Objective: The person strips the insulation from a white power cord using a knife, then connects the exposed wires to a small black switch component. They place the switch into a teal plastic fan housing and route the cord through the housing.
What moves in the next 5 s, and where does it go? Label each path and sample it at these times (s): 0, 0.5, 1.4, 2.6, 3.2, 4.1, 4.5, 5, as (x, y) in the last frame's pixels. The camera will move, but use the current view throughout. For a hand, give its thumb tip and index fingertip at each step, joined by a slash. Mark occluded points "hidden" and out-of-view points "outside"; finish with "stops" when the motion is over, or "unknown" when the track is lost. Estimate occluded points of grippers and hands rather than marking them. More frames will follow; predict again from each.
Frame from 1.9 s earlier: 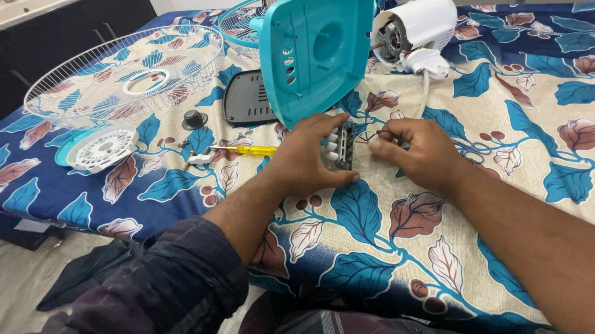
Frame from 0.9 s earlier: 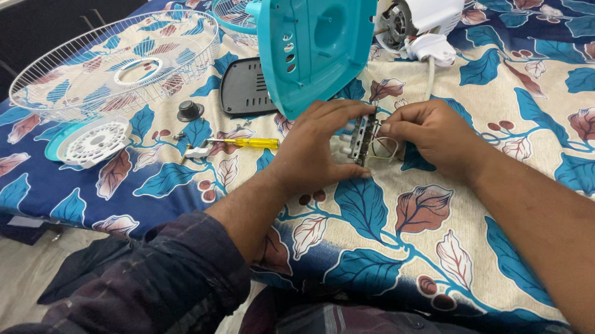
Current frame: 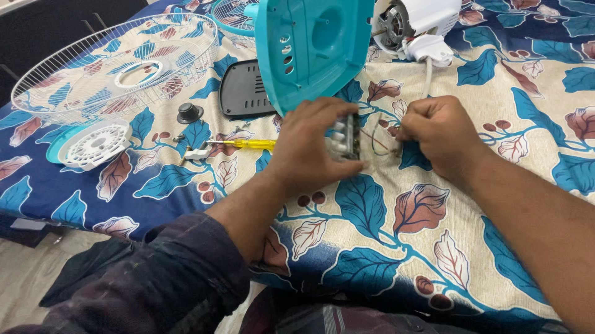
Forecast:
black push-button switch: (348, 136) (345, 133) (336, 127) (338, 128) (333, 125) (163, 129) (141, 145) (148, 138)
left hand: (359, 168)/(355, 108) (357, 164)/(351, 104) (354, 155)/(340, 97) (355, 157)/(339, 100) (351, 149)/(335, 96) (187, 145)/(150, 103) (159, 153)/(132, 119) (168, 128)/(157, 113)
right hand: (398, 120)/(405, 136) (385, 124)/(386, 103) (388, 127)/(388, 138) (377, 125)/(372, 126) (372, 142)/(370, 148) (360, 145)/(356, 142) stops

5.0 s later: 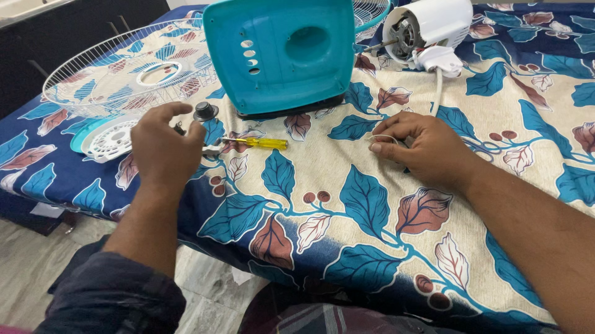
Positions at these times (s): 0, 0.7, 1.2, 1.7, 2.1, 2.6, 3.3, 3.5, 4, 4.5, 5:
teal plastic fan base housing: (280, 54) (280, 54) (280, 54) (280, 54) (280, 54) (280, 54) (280, 54) (280, 54) (280, 54) (280, 54) (294, 48)
white cord with colored wire ends: (434, 113) (443, 117) (441, 117) (440, 114) (443, 118) (440, 119) (438, 111) (440, 115) (432, 127) (440, 114) (437, 118)
left hand: (196, 123)/(188, 109) (374, 149)/(369, 149) (373, 146)/(363, 146) (353, 123)/(350, 126) (386, 158)/(386, 132) (368, 131)/(363, 132) (372, 133)/(373, 128) (385, 136)/(386, 130) (376, 131)/(367, 137) (260, 47)/(212, 25) (233, 66)/(226, 54)
right hand: (376, 150)/(372, 147) (383, 147)/(376, 149) (381, 149)/(384, 156) (392, 134)/(393, 155) (388, 135)/(379, 151) (383, 154)/(378, 156) (395, 149)/(405, 147) (387, 157)/(394, 156) (420, 145)/(423, 127) (412, 156)/(434, 155) (431, 144)/(445, 165)

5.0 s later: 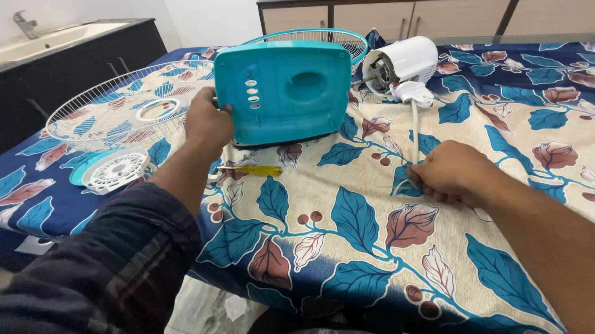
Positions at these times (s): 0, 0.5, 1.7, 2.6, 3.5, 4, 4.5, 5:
teal plastic fan base housing: (283, 93) (290, 135) (279, 136) (422, 78) (585, 93) (585, 105) stops
white cord with colored wire ends: (415, 148) (426, 134) (463, 147) (463, 171) (463, 171) (463, 171) (453, 143) (455, 148)
left hand: (227, 106)/(221, 96) (232, 100)/(227, 90) (253, 76)/(268, 80) (332, 81)/(332, 76) (508, 145)/(508, 126) (374, 75)/(357, 75) (385, 55)/(362, 73) (386, 48)/(362, 75)
right hand: (411, 172)/(426, 191) (434, 144)/(427, 150) (484, 118)/(454, 141) (479, 114)/(503, 92) (484, 99)/(559, 49) (433, 137)/(456, 119) (434, 138)/(444, 135) (430, 138)/(438, 132)

